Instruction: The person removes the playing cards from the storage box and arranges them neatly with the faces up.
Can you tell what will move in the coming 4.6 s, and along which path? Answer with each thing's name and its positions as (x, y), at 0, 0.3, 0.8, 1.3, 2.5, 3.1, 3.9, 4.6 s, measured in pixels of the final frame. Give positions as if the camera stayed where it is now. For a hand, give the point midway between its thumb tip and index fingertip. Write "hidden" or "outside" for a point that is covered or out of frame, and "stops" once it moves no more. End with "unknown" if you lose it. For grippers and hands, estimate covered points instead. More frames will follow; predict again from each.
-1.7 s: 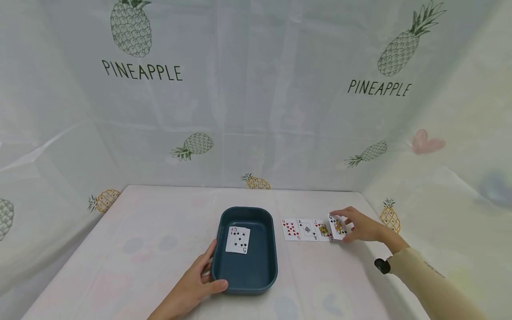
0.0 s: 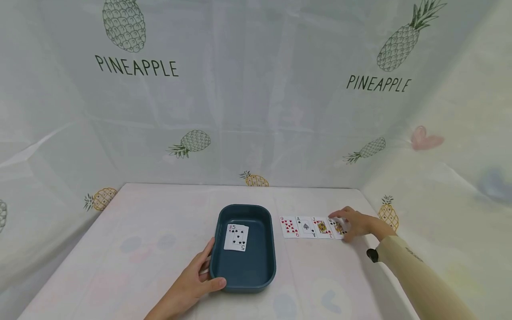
five of spades playing card: (237, 237) (237, 237) (237, 237) (237, 237) (237, 237) (236, 237) (236, 235) (248, 227)
right hand: (341, 232) (340, 233) (340, 232) (329, 218) (238, 231) (235, 239) (234, 239) (246, 230)

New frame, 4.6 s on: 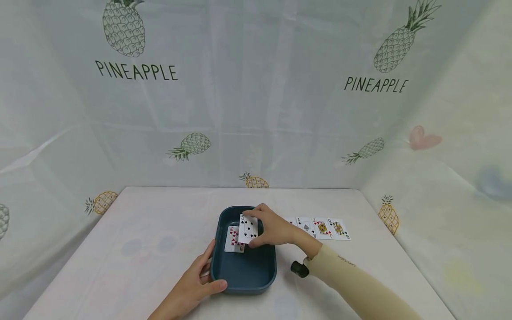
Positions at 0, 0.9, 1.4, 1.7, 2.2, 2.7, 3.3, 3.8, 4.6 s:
five of spades playing card: (248, 228) (315, 226) (347, 227) (355, 229) stops
right hand: (246, 231) (316, 229) (349, 231) (357, 233) (358, 234) (356, 234) (356, 233) (356, 231) (317, 204)

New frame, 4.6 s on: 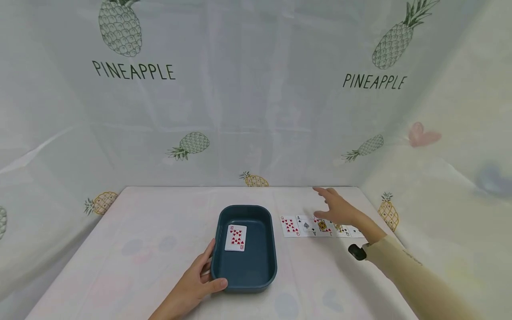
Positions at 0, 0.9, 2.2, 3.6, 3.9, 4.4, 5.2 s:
ten of hearts playing card: (235, 238) (235, 238) (235, 238) (235, 237) (234, 236) (235, 236) (241, 225)
right hand: (316, 203) (258, 208) (239, 231) (234, 239) (233, 238) (234, 239) (238, 228)

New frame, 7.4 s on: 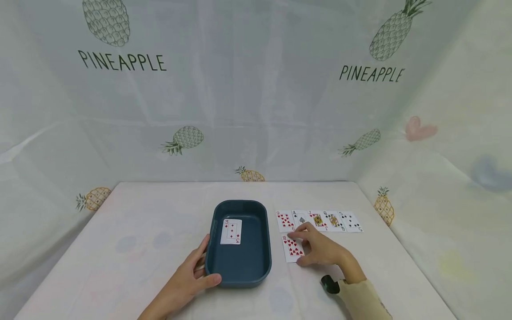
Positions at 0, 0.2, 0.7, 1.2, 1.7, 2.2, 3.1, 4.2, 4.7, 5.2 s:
right hand: (294, 254) (294, 253) (294, 252) (294, 252) (294, 252) (293, 252) (294, 252) (287, 236) (248, 212) (223, 222)

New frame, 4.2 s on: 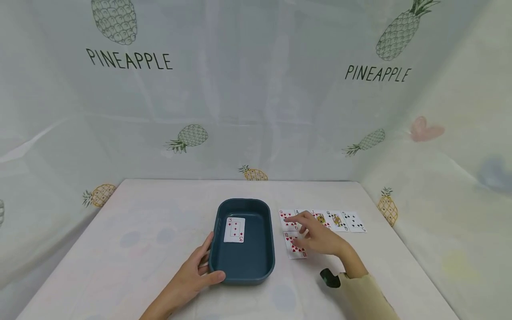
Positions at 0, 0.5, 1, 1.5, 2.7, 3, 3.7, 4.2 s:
three of diamonds playing card: (234, 229) (234, 229) (234, 229) (232, 230) (234, 229) (235, 227) (234, 223) (247, 220)
right hand: (290, 235) (252, 210) (227, 220) (230, 229) (233, 231) (233, 230) (233, 226) (245, 223)

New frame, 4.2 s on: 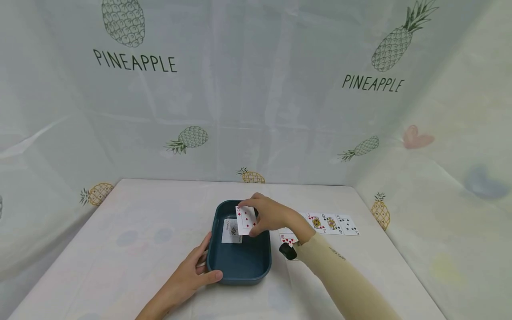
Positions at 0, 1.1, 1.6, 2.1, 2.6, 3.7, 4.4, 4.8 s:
three of diamonds playing card: (246, 220) (307, 238) (309, 245) stops
right hand: (244, 223) (308, 242) (312, 251) (310, 253) (310, 253) (311, 254) (300, 239) (275, 224)

